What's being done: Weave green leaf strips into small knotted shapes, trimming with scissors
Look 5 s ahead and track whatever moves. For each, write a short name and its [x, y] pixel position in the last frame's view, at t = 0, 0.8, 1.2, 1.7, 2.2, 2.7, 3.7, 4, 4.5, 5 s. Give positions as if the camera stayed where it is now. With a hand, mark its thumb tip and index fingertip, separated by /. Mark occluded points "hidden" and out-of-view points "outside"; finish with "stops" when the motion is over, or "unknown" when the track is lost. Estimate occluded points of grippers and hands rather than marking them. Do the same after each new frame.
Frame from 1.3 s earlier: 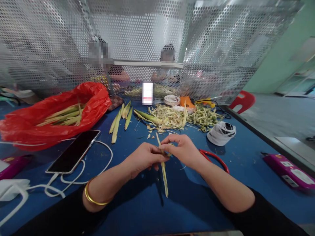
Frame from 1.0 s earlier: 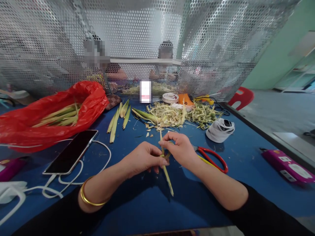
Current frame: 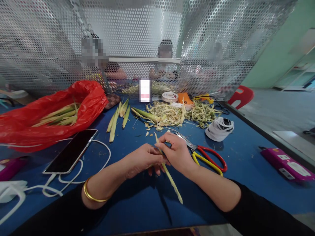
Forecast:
knotted green leaf strips: [162, 156] [156, 136] [156, 137] [150, 133] [154, 137] [154, 138] [161, 147] [160, 146] [159, 147] [162, 149]
left hand: [168, 162]/[167, 167] [160, 138]/[159, 133] [159, 137]/[157, 134] [153, 131]/[155, 131] [157, 134]/[157, 136] [158, 137]/[156, 141] [166, 146]/[166, 150] [162, 140]/[165, 146] [167, 148]/[166, 158] [168, 147]/[164, 158]
right hand: [158, 142]/[160, 149] [156, 146]/[155, 153] [156, 151]/[160, 158] [155, 150]/[153, 154] [162, 138]/[162, 144] [163, 138]/[164, 145] [161, 135]/[164, 142] [162, 133]/[161, 137] [159, 142]/[159, 144] [161, 137]/[161, 140]

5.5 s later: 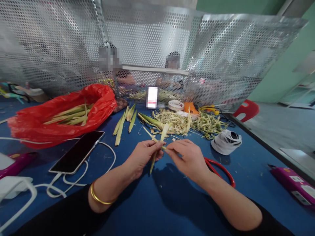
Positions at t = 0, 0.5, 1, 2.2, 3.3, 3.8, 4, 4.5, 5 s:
knotted green leaf strips: [161, 146] [163, 143] [160, 143] [162, 148] [162, 149] [164, 153] [160, 146] [159, 145] [167, 156]
left hand: [165, 141]/[165, 146] [162, 140]/[164, 144] [161, 141]/[164, 142] [166, 147]/[168, 145] [169, 149]/[168, 152] [170, 150]/[169, 154] [161, 139]/[167, 144] [163, 145]/[165, 146] [172, 155]/[173, 157]
right hand: [167, 151]/[166, 154] [166, 147]/[164, 151] [172, 145]/[172, 153] [171, 146]/[170, 153] [168, 148]/[163, 146] [170, 143]/[168, 147] [170, 143]/[169, 149] [168, 146]/[172, 157] [170, 145]/[173, 152]

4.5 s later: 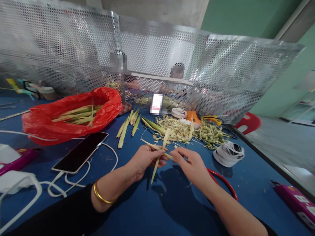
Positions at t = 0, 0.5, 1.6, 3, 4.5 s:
knotted green leaf strips: [163, 151] [170, 163] [169, 157] [174, 153] [175, 180]
left hand: [167, 151]/[169, 152] [175, 162]/[176, 164] [170, 147]/[175, 157] [168, 146]/[171, 152] [183, 178]/[179, 187]
right hand: [172, 152]/[175, 163] [174, 151]/[177, 159] [185, 141]/[178, 142] [186, 140]/[182, 146] [175, 151]/[177, 158]

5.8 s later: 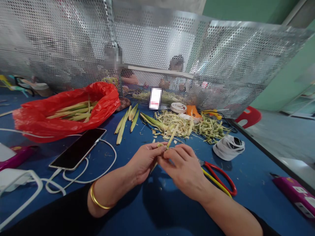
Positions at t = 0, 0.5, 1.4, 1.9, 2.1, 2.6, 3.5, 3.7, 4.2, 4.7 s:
knotted green leaf strips: [165, 148] [164, 149] [162, 143] [168, 151] [169, 151] [162, 142] [166, 148] [167, 149] [168, 152] [171, 160]
left hand: [169, 148]/[170, 145] [173, 153]/[173, 149] [164, 144]/[163, 139] [174, 155]/[175, 156] [175, 157]/[176, 155] [164, 144]/[164, 141] [171, 151]/[170, 149] [170, 153]/[171, 149] [166, 154]/[170, 148] [166, 161]/[169, 167]
right hand: [165, 162]/[158, 159] [167, 157]/[164, 160] [171, 154]/[163, 152] [174, 149]/[174, 152] [174, 149]/[176, 152] [174, 146]/[173, 147] [173, 150]/[174, 156] [171, 152]/[173, 159] [170, 153]/[174, 150] [170, 151]/[169, 154]

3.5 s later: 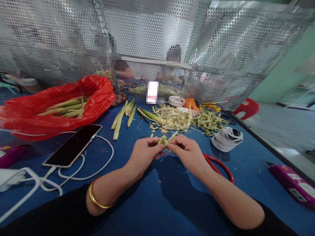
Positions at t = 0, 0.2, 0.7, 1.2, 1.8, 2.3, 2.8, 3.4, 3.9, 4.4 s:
knotted green leaf strips: [164, 142] [164, 143] [166, 146] [169, 153] [179, 154] [173, 153] [163, 140] [158, 132] [159, 133] [160, 134]
left hand: [168, 145]/[168, 143] [167, 147]/[169, 143] [163, 148]/[168, 142] [164, 155]/[167, 161] [180, 161]/[181, 164] [180, 159]/[173, 167] [169, 142]/[167, 151] [164, 134]/[163, 144] [163, 133]/[164, 141] [165, 135]/[166, 140]
right hand: [170, 144]/[172, 150] [168, 145]/[171, 152] [168, 147]/[172, 143] [168, 145]/[166, 148] [178, 133]/[176, 137] [167, 133]/[168, 139] [167, 134]/[168, 139] [153, 143]/[151, 151] [156, 144]/[155, 149] [157, 142]/[156, 152]

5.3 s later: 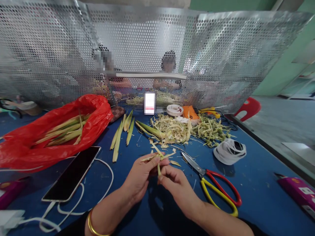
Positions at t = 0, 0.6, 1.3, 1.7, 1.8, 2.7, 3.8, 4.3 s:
knotted green leaf strips: [160, 157] [158, 157] [160, 163] [165, 168] [166, 169] [173, 178] [159, 154] [162, 159]
left hand: [162, 156]/[164, 155] [158, 154]/[161, 154] [165, 162]/[164, 162] [170, 169]/[172, 174] [170, 170]/[172, 175] [178, 176]/[176, 188] [163, 157]/[164, 154] [166, 162]/[167, 161]
right hand: [159, 177]/[163, 186] [167, 160]/[168, 163] [170, 156]/[168, 162] [168, 162]/[171, 167] [169, 161]/[172, 168] [167, 162]/[173, 169] [175, 161]/[174, 167] [162, 172]/[163, 182]

